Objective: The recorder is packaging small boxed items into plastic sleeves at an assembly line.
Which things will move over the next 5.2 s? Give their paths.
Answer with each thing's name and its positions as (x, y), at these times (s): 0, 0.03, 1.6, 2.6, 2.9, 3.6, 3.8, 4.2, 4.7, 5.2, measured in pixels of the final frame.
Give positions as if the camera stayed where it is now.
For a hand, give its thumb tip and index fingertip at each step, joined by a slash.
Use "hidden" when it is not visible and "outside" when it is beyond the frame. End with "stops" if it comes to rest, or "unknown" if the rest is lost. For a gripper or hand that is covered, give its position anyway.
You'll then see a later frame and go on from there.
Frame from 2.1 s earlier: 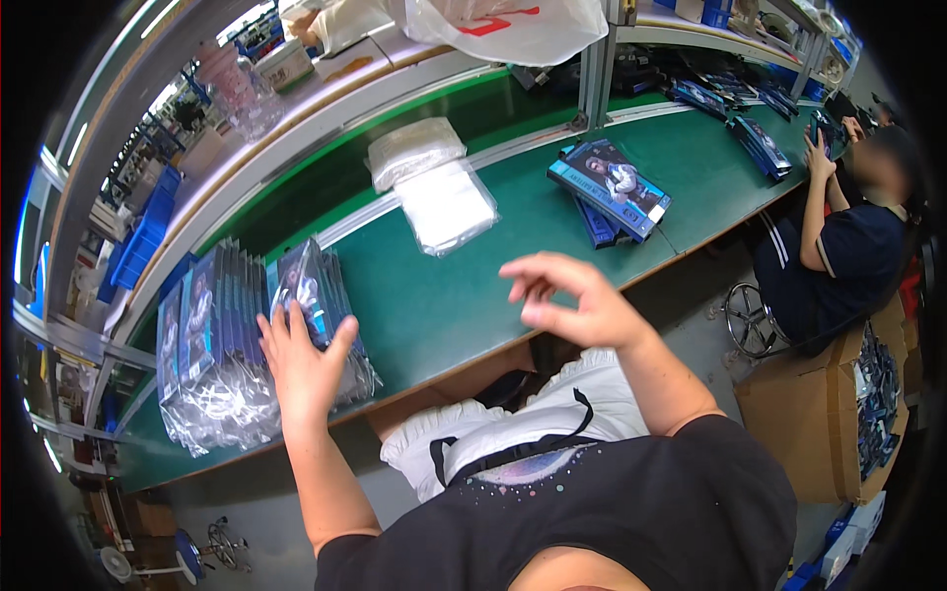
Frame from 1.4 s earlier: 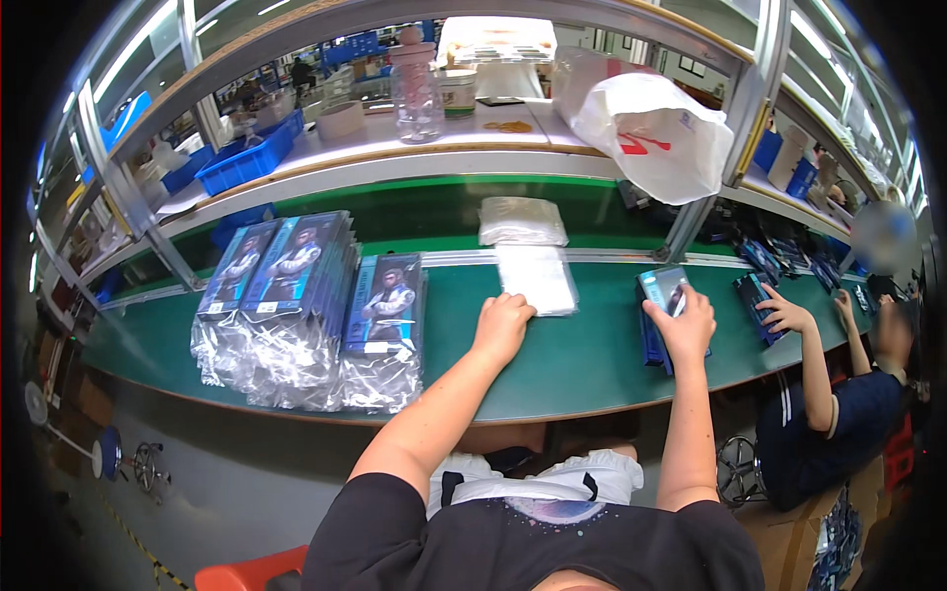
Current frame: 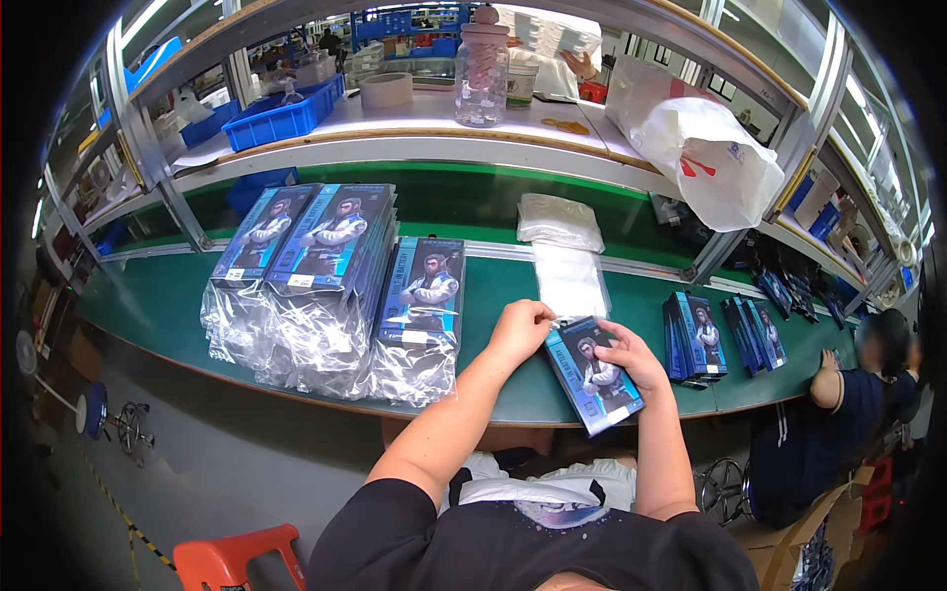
blue battery box: (593, 374) (593, 373) (578, 405) (600, 438) (621, 460) (567, 366) (573, 363) (575, 372) (578, 378) (578, 413)
clear plastic sleeve: (570, 287) (569, 287) (568, 329) (586, 297) (583, 292) (580, 289) (571, 287) (573, 288) (579, 294) (579, 327)
left hand: (550, 321)/(553, 316) (546, 322)/(550, 316) (554, 349)/(558, 341) (534, 359)/(538, 345) (544, 320)/(550, 313) (538, 321)/(546, 316) (528, 320)/(534, 314) (531, 317)/(534, 312) (550, 332)/(561, 328) (553, 359)/(548, 345)
right hand: (598, 354)/(594, 327) (598, 351)/(598, 323) (598, 411)/(597, 366) (604, 425)/(599, 432) (625, 458)/(619, 453) (591, 365)/(566, 339) (594, 352)/(573, 325) (591, 360)/(581, 325) (595, 369)/(608, 336) (600, 404)/(601, 373)

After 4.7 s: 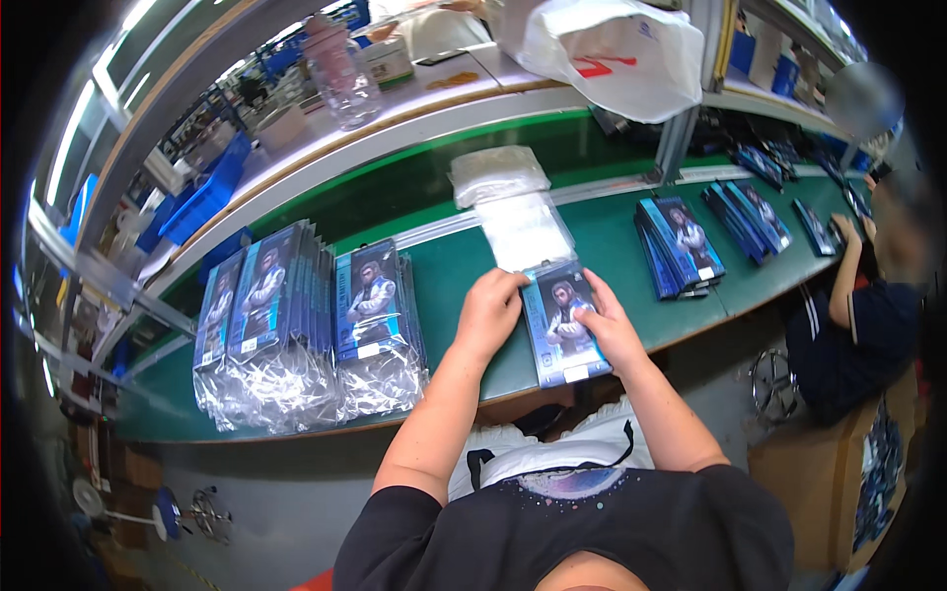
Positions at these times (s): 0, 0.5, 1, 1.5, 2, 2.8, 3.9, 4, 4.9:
blue battery box: (564, 325) (570, 363) (533, 327) (604, 327) (359, 285) stops
clear plastic sleeve: (530, 241) (540, 276) (514, 294) (607, 328) (367, 317) stops
blue battery box: (684, 239) (684, 239) (684, 239) (684, 239) (684, 239) (650, 281) (545, 327) (540, 328) (540, 382)
clear plastic sleeve: hidden hidden (536, 233) (536, 233) (536, 233) (526, 232) (518, 241) (520, 243) (497, 283)
left hand: (516, 290)/(525, 282) (524, 317)/(519, 303) (515, 324)/(529, 308) (517, 345)/(553, 343) (383, 312)/(351, 284) (515, 279)/(524, 264) (487, 270)/(487, 267) (480, 272)/(480, 270) (469, 303)/(470, 296)
right hand: (576, 312)/(582, 271) (586, 349)/(582, 314) (577, 386)/(588, 290) (540, 410)/(524, 377) (622, 257)/(625, 242) (672, 249)/(620, 263) (548, 300)/(532, 289) (542, 300)/(528, 288) (545, 346)/(520, 332)

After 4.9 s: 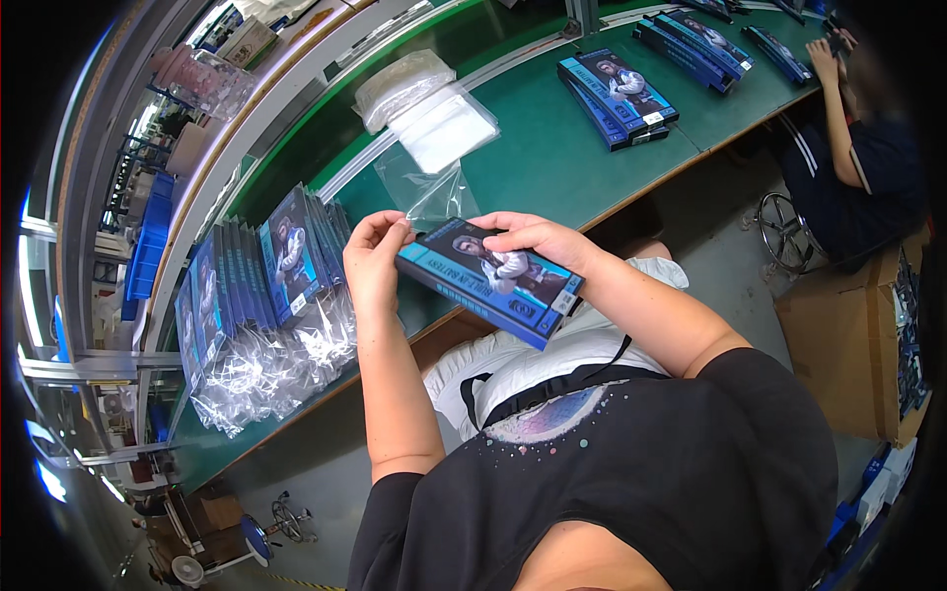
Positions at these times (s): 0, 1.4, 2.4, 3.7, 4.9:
blue battery box: (491, 278) (500, 295) (509, 282) (647, 229) (287, 257)
clear plastic sleeve: (425, 189) (422, 199) (438, 196) (571, 252) (297, 283)
blue battery box: (623, 90) (623, 90) (623, 90) (623, 90) (593, 103)
left hand: (401, 221)/(401, 213) (414, 258)/(418, 245) (440, 265)/(445, 235) (484, 268)/(531, 257) (436, 170)/(436, 156)
right hand: (488, 236)/(462, 230) (490, 264)/(468, 226) (507, 251)/(511, 206) (562, 219)/(537, 202) (593, 144)/(604, 77)

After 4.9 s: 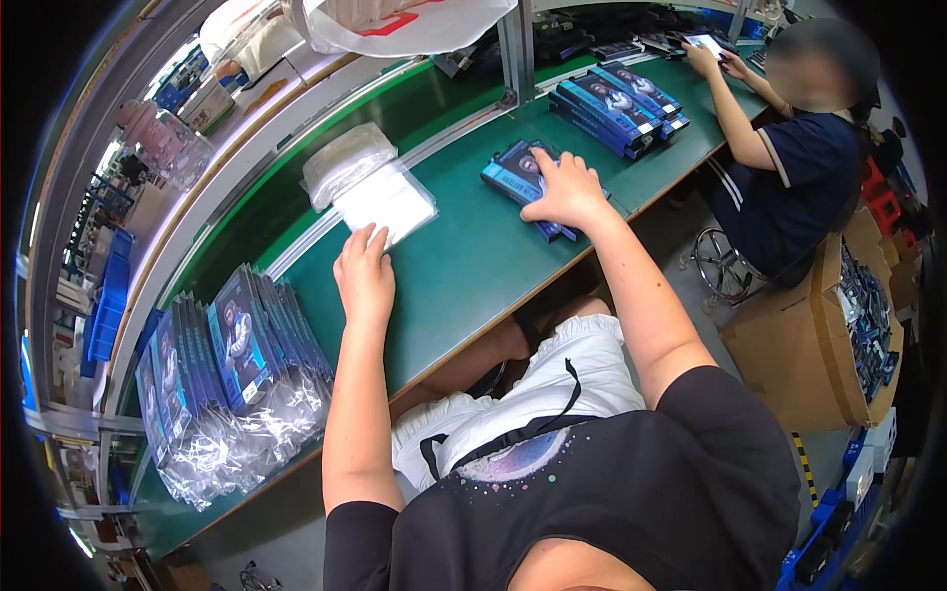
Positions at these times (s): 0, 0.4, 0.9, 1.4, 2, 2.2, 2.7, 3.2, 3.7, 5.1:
blue battery box: (530, 179) (511, 188) (443, 299) (444, 288) (436, 292) (431, 283) (391, 302) (475, 285) (234, 328) (240, 328)
clear plastic sleeve: (388, 205) (393, 205) (389, 206) (388, 211) (396, 213) (393, 218) (354, 274) (460, 301) (245, 358) (251, 356)
blue battery box: hidden (564, 184) (564, 184) (564, 184) (564, 184) (564, 184) (564, 184) (564, 184) (564, 184) (445, 293)
clear plastic sleeve: hidden hidden hidden hidden hidden hidden (411, 202) (411, 202) (411, 202) (390, 206)
left hand: (383, 252)/(383, 238) (391, 246)/(388, 231) (393, 250)/(390, 244) (373, 263)/(377, 257) (381, 281)/(387, 261) (377, 283)/(376, 266) (364, 288)/(380, 270) (372, 312)/(429, 306) (259, 350)/(214, 315) (383, 256)/(384, 246)
right hand: (530, 219)/(540, 151) (500, 196)/(517, 150) (431, 270)/(414, 261) (435, 261)/(421, 242) (430, 257)/(434, 237) (426, 255)/(436, 252) (451, 345)/(430, 279) (432, 331)/(411, 328) (434, 337)/(417, 310) (442, 260)/(430, 258)

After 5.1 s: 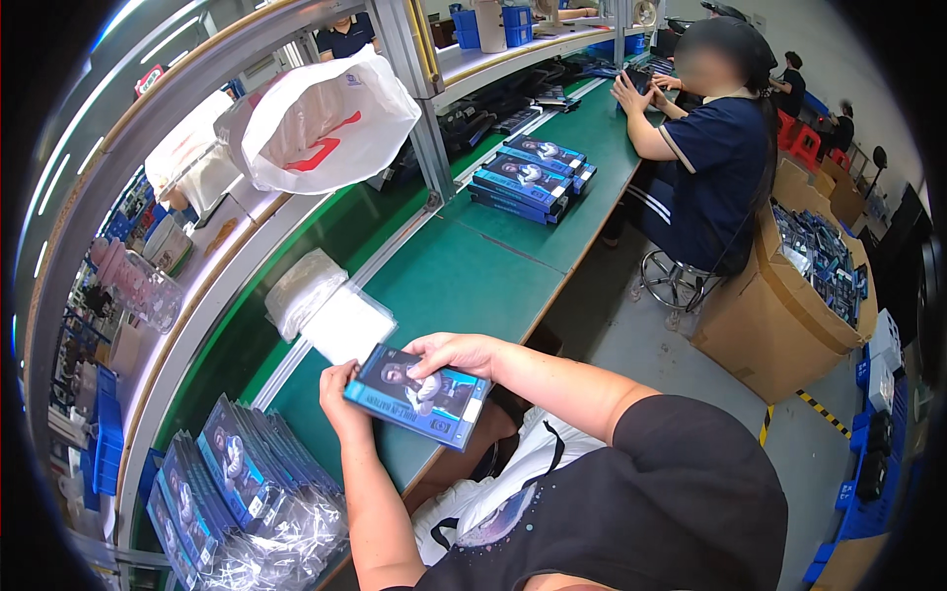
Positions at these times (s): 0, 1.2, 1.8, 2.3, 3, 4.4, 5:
blue battery box: (419, 394) (414, 377) (365, 381) (451, 371) (212, 470) (230, 467) (230, 467)
clear plastic sleeve: (349, 327) (350, 331) (327, 357) (448, 378) (234, 499) (246, 490) (246, 490)
stack of blue battery boxes: (521, 189) (521, 189) (521, 189) (521, 189) (524, 183) (474, 282) (474, 282)
stack of blue battery boxes: (547, 160) (547, 160) (547, 160) (547, 160) (547, 160) (491, 226) (501, 221)
blue battery box: (524, 176) (524, 176) (524, 176) (524, 176) (526, 175) (471, 276) (467, 270)
left hand: (355, 374)/(353, 364) (357, 383)/(352, 362) (347, 378)/(360, 356) (375, 411)/(406, 394) (251, 475)/(208, 458) (353, 379)/(351, 364) (355, 362)/(351, 354)
right hand: (409, 366)/(397, 367) (402, 358)/(401, 336) (417, 407)/(381, 326) (412, 444)/(384, 431) (482, 199)/(497, 154) (500, 217)/(522, 191) (459, 306)/(436, 259)

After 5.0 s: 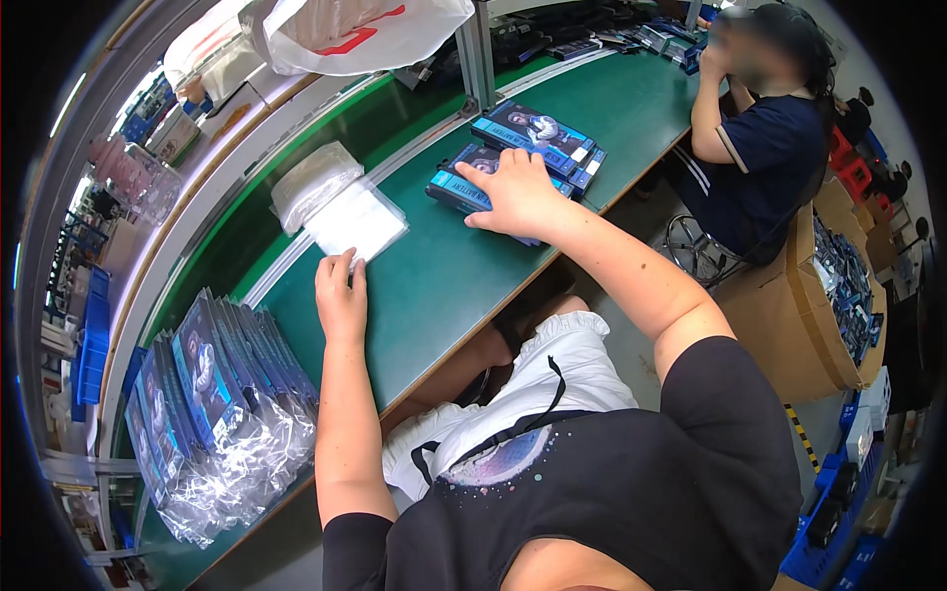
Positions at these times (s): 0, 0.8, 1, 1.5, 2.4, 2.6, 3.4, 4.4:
blue battery box: (493, 183) (422, 303) (403, 288) (416, 288) (410, 343) (370, 336) (281, 324) (189, 369)
clear plastic sleeve: (358, 223) (353, 229) (355, 227) (357, 229) (347, 295) (311, 312) (285, 345) (205, 397)
blue battery box: hidden (497, 185) (497, 185) (497, 185) (497, 185) (497, 185) (497, 185) (456, 206)
left hand: (356, 264)/(353, 255) (356, 274)/(355, 265) (347, 280)/(347, 271) (342, 287)/(345, 276) (360, 330)/(359, 304) (335, 338)/(345, 309) (272, 396)/(243, 337) (361, 277)/(362, 264)
right hand: (477, 220)/(462, 166) (409, 268)/(390, 271) (394, 267)/(373, 261) (403, 266)/(393, 240) (419, 339)/(407, 320) (433, 377)/(390, 284) (406, 376)/(376, 335) (462, 247)/(462, 180)

